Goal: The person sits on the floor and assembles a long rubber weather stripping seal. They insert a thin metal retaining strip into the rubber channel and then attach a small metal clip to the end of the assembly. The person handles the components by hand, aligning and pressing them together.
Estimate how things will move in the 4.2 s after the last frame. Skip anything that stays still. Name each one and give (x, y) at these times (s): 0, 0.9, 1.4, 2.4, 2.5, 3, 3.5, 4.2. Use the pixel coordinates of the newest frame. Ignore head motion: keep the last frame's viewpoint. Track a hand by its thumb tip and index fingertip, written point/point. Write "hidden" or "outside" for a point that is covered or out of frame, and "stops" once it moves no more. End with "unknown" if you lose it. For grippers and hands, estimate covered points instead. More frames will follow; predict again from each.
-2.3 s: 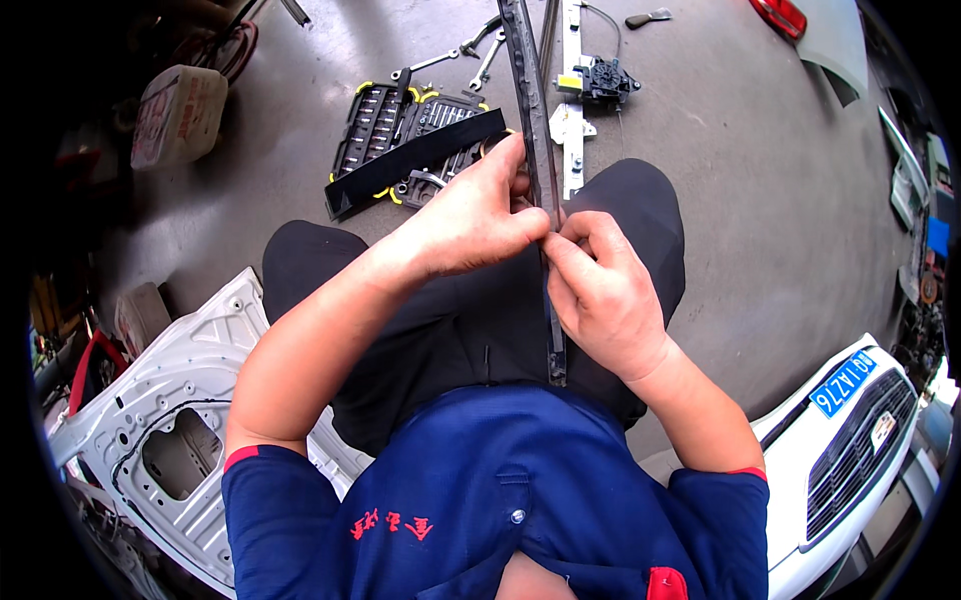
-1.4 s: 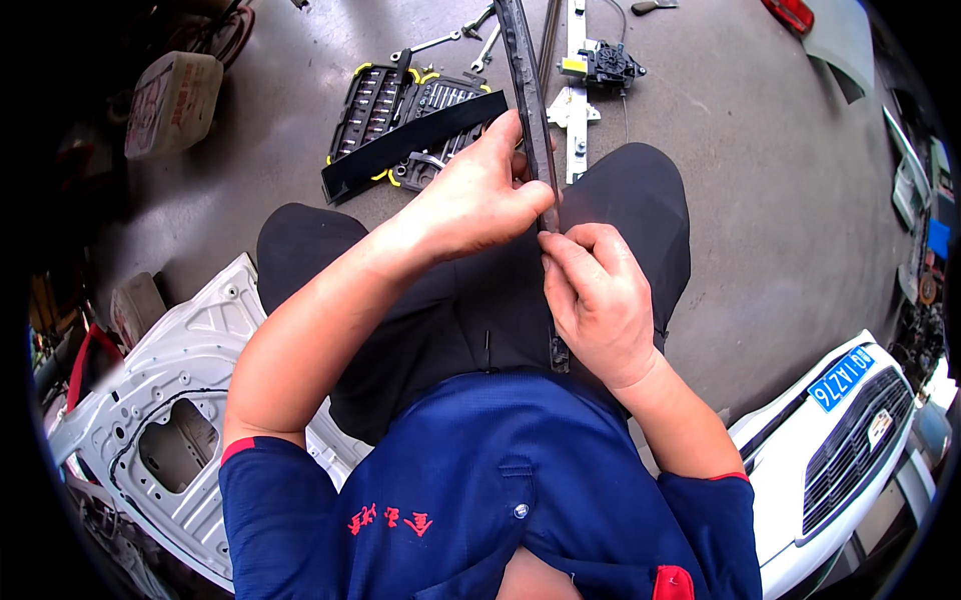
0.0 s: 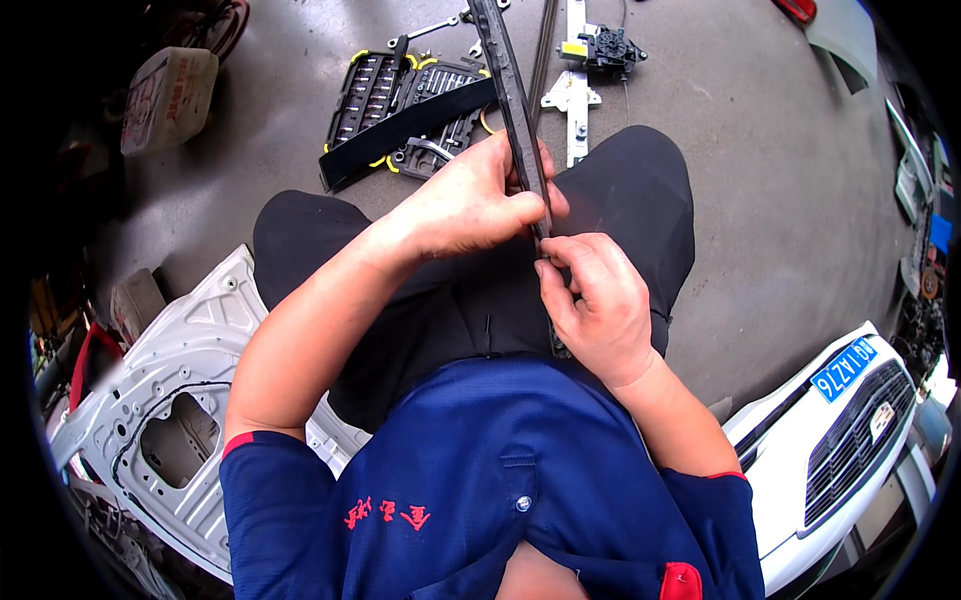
long black weather strip: (514, 102) (523, 100) (520, 107) (503, 117) (502, 116) (497, 119) (503, 138) (497, 116)
left hand: (532, 204)/(548, 171) (539, 206)/(553, 178) (540, 222)/(555, 188) (530, 218)/(537, 183) (531, 214)/(537, 181) (524, 215)/(535, 178) (520, 185)/(538, 140) (514, 135)/(538, 118)
right hand: (551, 267)/(552, 244) (550, 276)/(549, 235) (547, 298)/(548, 241) (569, 330)/(568, 293) (586, 294)/(587, 268) (533, 244)/(524, 253) (547, 237)/(517, 239) (571, 227)/(537, 230)

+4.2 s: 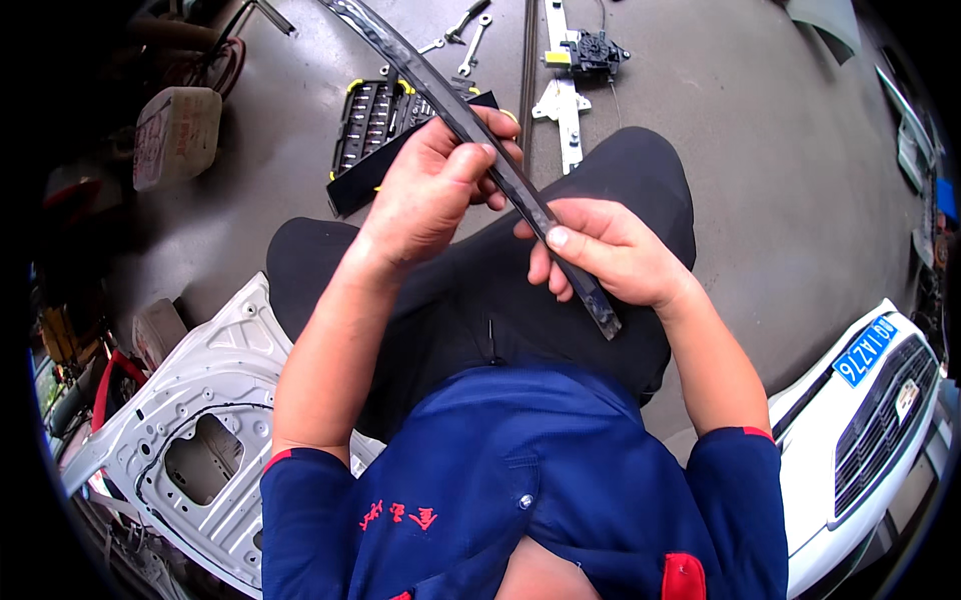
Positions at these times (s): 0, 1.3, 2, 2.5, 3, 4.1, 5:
long black weather strip: (470, 132) (477, 115) (438, 129) (458, 154) (468, 157) (470, 154) (471, 106)
left hand: (488, 148)/(510, 129) (440, 100)/(464, 86) (365, 136)/(387, 109) (366, 183)/(383, 144) (344, 172)/(353, 157) (360, 172)/(376, 159) (208, 196)/(257, 147)
right hand: (552, 230)/(522, 237) (629, 222)/(616, 239) (635, 167)/(638, 188) (616, 167)/(641, 186) (616, 170)/(635, 178) (631, 164)/(657, 184) (612, 80)/(637, 108)

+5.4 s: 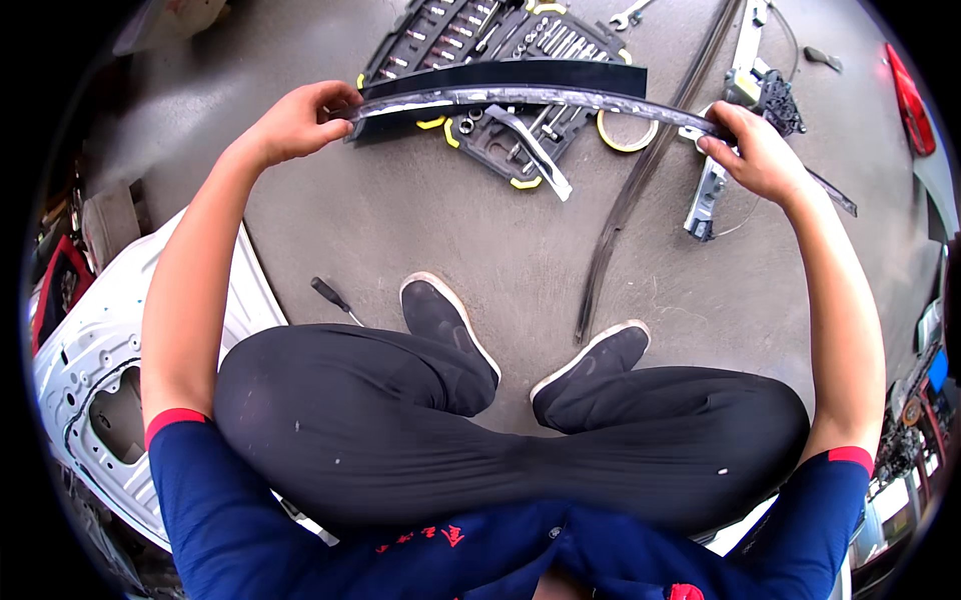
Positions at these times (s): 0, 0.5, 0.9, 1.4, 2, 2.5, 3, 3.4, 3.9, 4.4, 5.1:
long black weather strip: (608, 102) (592, 107) (589, 104) stops
white backing paper with black sealant: (536, 150) (536, 150) (529, 141) (526, 148) (553, 205) (558, 226) (600, 307) (642, 229) (513, 167) (509, 170) (502, 155)
small black sealant strip: hidden hidden hidden hidden hidden hidden (403, 120) (147, 90) (442, 103) (455, 144) (464, 151)
left hand: (344, 118)/(356, 104) (349, 127)/(347, 108) (343, 127)/(339, 108) (455, 139)/(472, 115) (519, 201)/(532, 186) (519, 229)/(539, 212) (383, 118)/(394, 101) (136, 98)/(144, 95) (435, 101)/(446, 102) (450, 132)/(455, 133) (462, 140)/(466, 145)
right hand: (707, 139)/(716, 125) (668, 131)/(680, 112) (546, 166)/(559, 139) (562, 166)/(569, 154) (571, 232)/(589, 213) (551, 240)/(570, 245) (621, 327)/(616, 318) (669, 240)/(655, 231) (546, 161)/(535, 155) (537, 164)/(533, 156) (531, 150)/(532, 141)

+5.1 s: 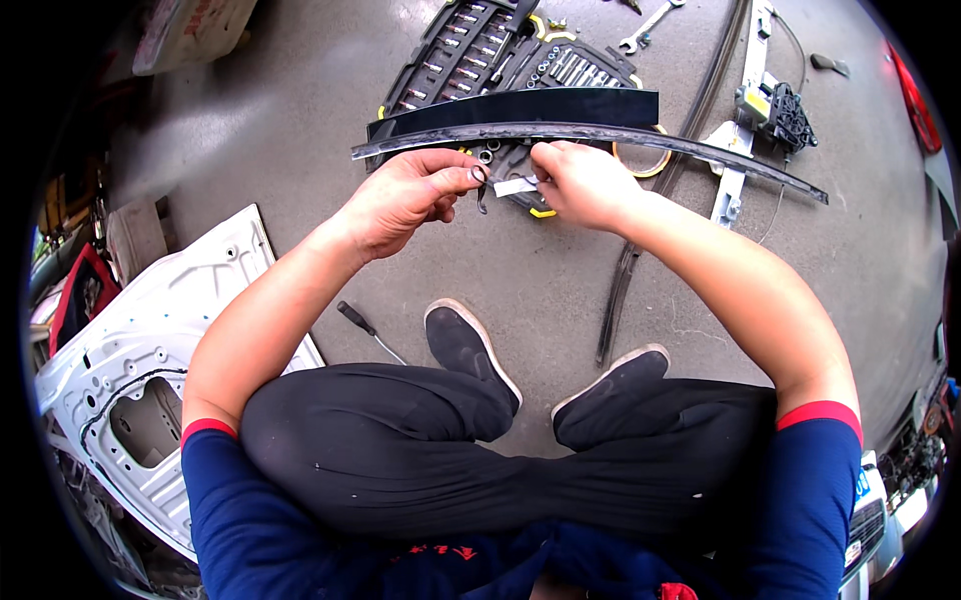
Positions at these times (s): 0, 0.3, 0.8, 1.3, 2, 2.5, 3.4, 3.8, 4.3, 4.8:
white backing paper with black sealant: (520, 184) (512, 187) (528, 184) (547, 181) stops
small black sealant strip: (482, 183) (490, 176) (522, 181) (591, 266) (594, 288) (566, 270) (604, 254) (604, 241) (593, 247) (596, 238)
left hand: (480, 173)/(484, 177) (486, 168)/(494, 175) (518, 190)/(525, 175) (526, 258)/(551, 221) (567, 297)/(574, 278) (544, 271)/(549, 255) (585, 244)/(572, 259) (577, 234)/(564, 249) (583, 227)/(585, 244) (595, 230)/(576, 247)
right hand: (548, 179)/(548, 170) (552, 176)/(548, 170) (534, 190)/(525, 199) (607, 277)/(605, 275) (609, 297)/(592, 301) (586, 282)/(584, 284) (604, 268)/(611, 255) (617, 262)/(609, 238) (605, 272)/(599, 248) (613, 253)/(612, 236)

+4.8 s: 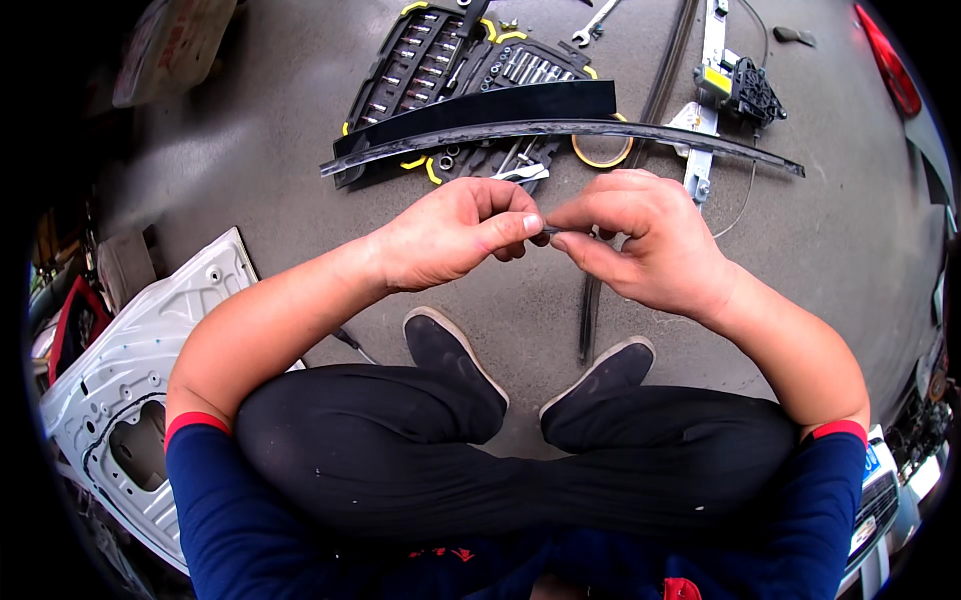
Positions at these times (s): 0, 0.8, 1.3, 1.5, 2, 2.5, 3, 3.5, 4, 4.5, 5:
small black sealant strip: (551, 229) (702, 220) (774, 576) hidden hidden hidden hidden hidden hidden hidden (939, 370)
left hand: (548, 221)/(534, 241) (547, 173)/(565, 188) (629, 582)/(626, 583) outside unknown
right hand: (570, 243)/(568, 226) (716, 252)/(700, 232) outside/(758, 554) unknown

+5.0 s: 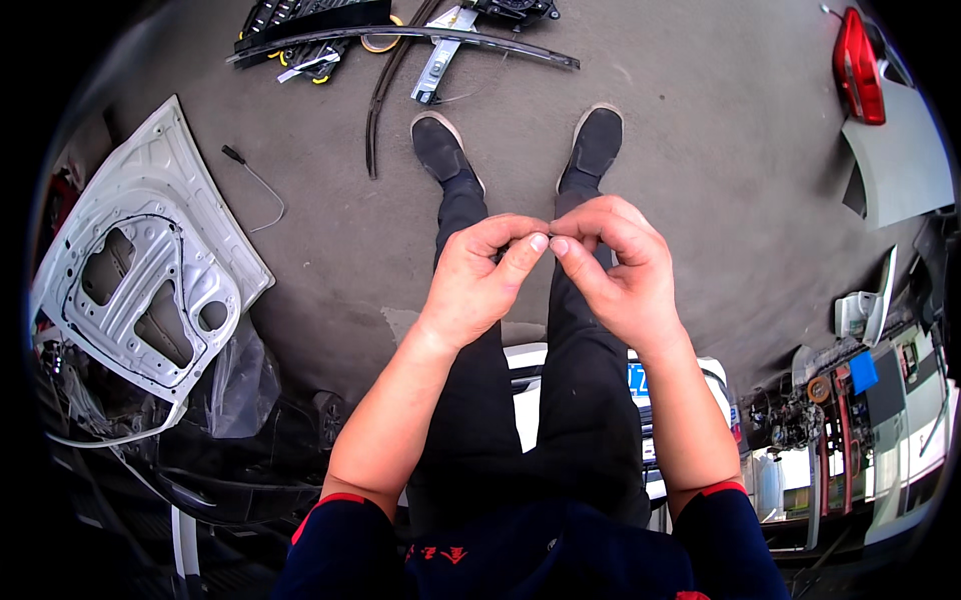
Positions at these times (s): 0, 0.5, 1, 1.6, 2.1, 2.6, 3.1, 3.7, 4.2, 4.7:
small black sealant strip: (548, 235) (536, 234) (575, 256) (529, 226) (543, 237) (560, 241) (573, 230) (582, 206) (454, 109) (441, 28)
left hand: (543, 239)/(548, 237) (528, 227)/(541, 253) (535, 224)/(535, 215) (524, 219)/(527, 233) (536, 233)/(541, 243) (531, 217)/(554, 197) (540, 210)/(546, 211) (504, 173)/(546, 178) (443, 123)/(456, 136) (435, 38)/(458, 49)
right hand: (561, 245)/(560, 228) (550, 241)/(548, 229) (578, 258)/(585, 250) (549, 269)/(544, 230) (548, 249)/(550, 228) (578, 251)/(579, 249) (584, 241)/(583, 230) (577, 221)/(578, 201) (460, 152)/(461, 110) (470, 88)/(438, 29)

